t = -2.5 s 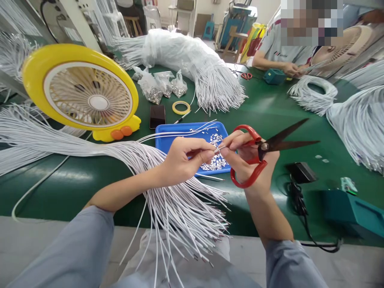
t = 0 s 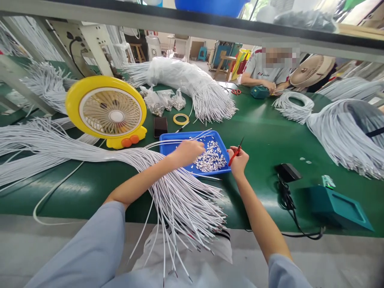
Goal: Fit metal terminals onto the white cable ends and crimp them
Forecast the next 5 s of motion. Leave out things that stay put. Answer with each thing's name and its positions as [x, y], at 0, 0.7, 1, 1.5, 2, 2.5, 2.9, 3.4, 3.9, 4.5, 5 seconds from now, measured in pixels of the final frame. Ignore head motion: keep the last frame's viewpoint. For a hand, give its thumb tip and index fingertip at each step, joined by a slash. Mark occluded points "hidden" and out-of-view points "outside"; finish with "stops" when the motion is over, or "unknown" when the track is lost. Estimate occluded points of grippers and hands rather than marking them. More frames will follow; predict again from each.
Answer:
red-handled scissors: [238, 151] [239, 155] [247, 152] [258, 146] [248, 144] [243, 142] [246, 140] [240, 143] [242, 137] [212, 143] [212, 144]
white cable: hidden [202, 135] [210, 155] [207, 145] [211, 147] [210, 144] [209, 143] [210, 145] [207, 142] [198, 133] [203, 139]
left hand: [204, 159]/[203, 160] [187, 143]/[185, 143] [214, 156]/[209, 162] [207, 146]/[211, 149] [215, 153]/[211, 154] [211, 147]/[212, 149] [212, 148]/[211, 148] [216, 151]/[212, 151] [209, 144]/[209, 144] [201, 134]/[202, 139] [204, 142]/[209, 142]
right hand: [229, 149]/[229, 148] [231, 149]/[231, 148] [236, 148]/[235, 146] [225, 141]/[226, 134] [215, 146]/[221, 139] [214, 144]/[218, 137] [215, 141]/[218, 134] [211, 146]/[215, 137] [218, 138]/[217, 141] [204, 147]/[218, 151] [204, 150]/[218, 152]

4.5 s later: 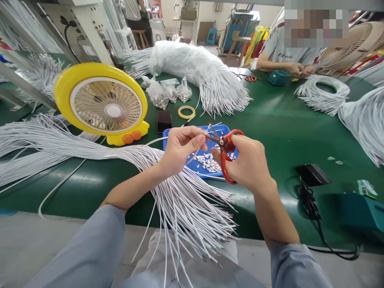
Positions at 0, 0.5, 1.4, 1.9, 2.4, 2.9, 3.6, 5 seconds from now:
red-handled scissors: [223, 144] [223, 146] [259, 139] [254, 146] [254, 147] [254, 151] [262, 144] [251, 125]
white cable: [205, 134] [211, 141] [217, 142] [221, 147] [219, 147] [218, 149] [221, 149] [238, 216]
left hand: [208, 135]/[210, 141] [213, 145]/[219, 145] [217, 145]/[220, 146] [224, 153]/[223, 153] [225, 153]/[222, 152] [225, 154]/[215, 152] [227, 153]/[221, 160] [242, 236]/[230, 225]
right hand: [212, 149]/[230, 154] [213, 153]/[230, 156] [228, 141]/[233, 145] [222, 148]/[238, 153] [222, 148]/[236, 151] [222, 149]/[234, 155] [222, 146]/[231, 146] [242, 129]/[243, 132]

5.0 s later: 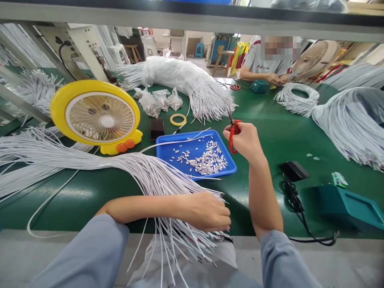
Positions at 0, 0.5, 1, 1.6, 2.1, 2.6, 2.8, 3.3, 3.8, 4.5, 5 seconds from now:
red-handled scissors: [232, 129] [241, 127] [241, 127] [268, 122] [243, 137] [244, 141] [240, 143] [243, 139] [241, 143] [210, 143] [207, 146]
white cable: hidden [192, 140] [195, 138] [218, 168] [206, 145] [207, 145] [206, 145] [202, 139] [204, 143] [194, 135] [193, 139]
left hand: [230, 229]/[221, 221] [173, 142]/[171, 137] [177, 142]/[175, 139] [217, 168]/[216, 173] [206, 148]/[207, 153] [209, 151]/[208, 153] [207, 150]/[208, 150] [202, 144]/[205, 144] [205, 145]/[206, 148] [196, 138]/[197, 140] [199, 144]/[202, 144]
right hand: [225, 132]/[227, 135] [230, 132]/[230, 134] [232, 133]/[232, 134] [243, 122]/[242, 121] [210, 142]/[212, 136] [212, 141]/[218, 138] [209, 142]/[216, 139] [213, 139]/[215, 134] [210, 143]/[213, 139] [204, 152]/[218, 155] [202, 156]/[217, 158]

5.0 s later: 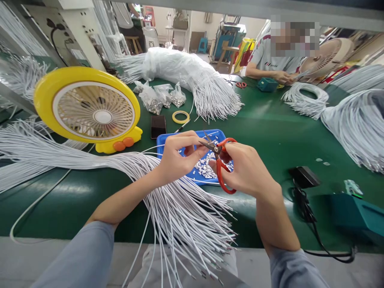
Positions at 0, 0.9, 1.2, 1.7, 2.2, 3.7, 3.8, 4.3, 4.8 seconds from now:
red-handled scissors: [218, 150] [273, 143] [263, 145] [253, 158] [247, 151] [249, 133] [246, 136] [245, 155] [252, 155]
white cable: [203, 142] [203, 131] [215, 147] [213, 153] [215, 150] [214, 162] [221, 172] [236, 220] hidden
left hand: [210, 148]/[213, 148] [204, 136]/[209, 137] [216, 152]/[217, 153] [222, 158]/[215, 159] [217, 151]/[208, 154] [217, 164]/[216, 166] [221, 177]/[222, 178] [233, 221]/[230, 216] [207, 153]/[205, 149]
right hand: [211, 161]/[229, 165] [237, 147]/[248, 157] [224, 149]/[239, 153] [216, 154]/[233, 160] [216, 153]/[227, 161] [229, 137]/[231, 136] [230, 138]/[231, 137] [237, 150]/[237, 153] [241, 152]/[239, 153]

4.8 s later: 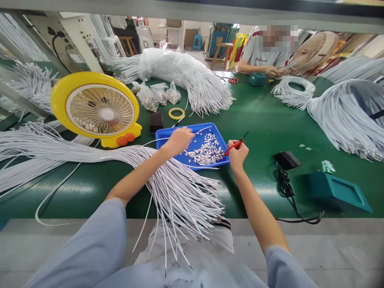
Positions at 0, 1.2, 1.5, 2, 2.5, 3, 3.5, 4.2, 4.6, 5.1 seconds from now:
red-handled scissors: [239, 142] [244, 127] [235, 132] [229, 132] [231, 130] [229, 134] [216, 128] [201, 134] stops
white cable: [201, 130] [185, 132] [192, 127] [192, 123] [194, 126] [193, 128] [185, 120] [184, 122] stops
left hand: [200, 141]/[198, 139] [194, 138]/[200, 143] [204, 138]/[201, 143] [201, 135]/[201, 135] [205, 136]/[204, 144] [207, 141]/[205, 139] [192, 125]/[195, 131] [191, 126]/[192, 136] [191, 128]/[194, 133] [191, 130]/[195, 134]
right hand: [230, 141]/[229, 142] [211, 129]/[213, 123] [205, 134]/[209, 126] [205, 134]/[206, 129] [203, 136]/[207, 131] [202, 135]/[207, 131] [199, 133]/[206, 136] [197, 143]/[207, 145] [199, 144]/[208, 146] [198, 146]/[208, 147]

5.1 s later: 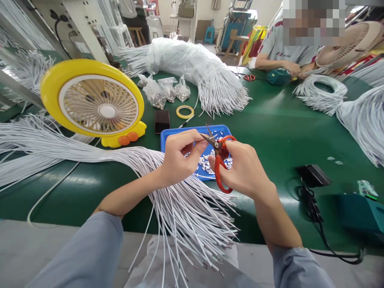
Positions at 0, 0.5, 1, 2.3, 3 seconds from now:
red-handled scissors: [218, 146] [218, 146] [265, 133] [277, 141] [261, 144]
white cable: [205, 139] [206, 140] [213, 135] [218, 145] [219, 149]
left hand: [208, 141]/[212, 146] [209, 143]/[212, 149] [212, 139]/[219, 140] [223, 148]/[218, 157] [229, 152]/[220, 163]
right hand: [213, 159]/[226, 162] [210, 159]/[225, 165] [234, 139]/[235, 142] [234, 143]/[237, 140] [221, 148]/[226, 144]

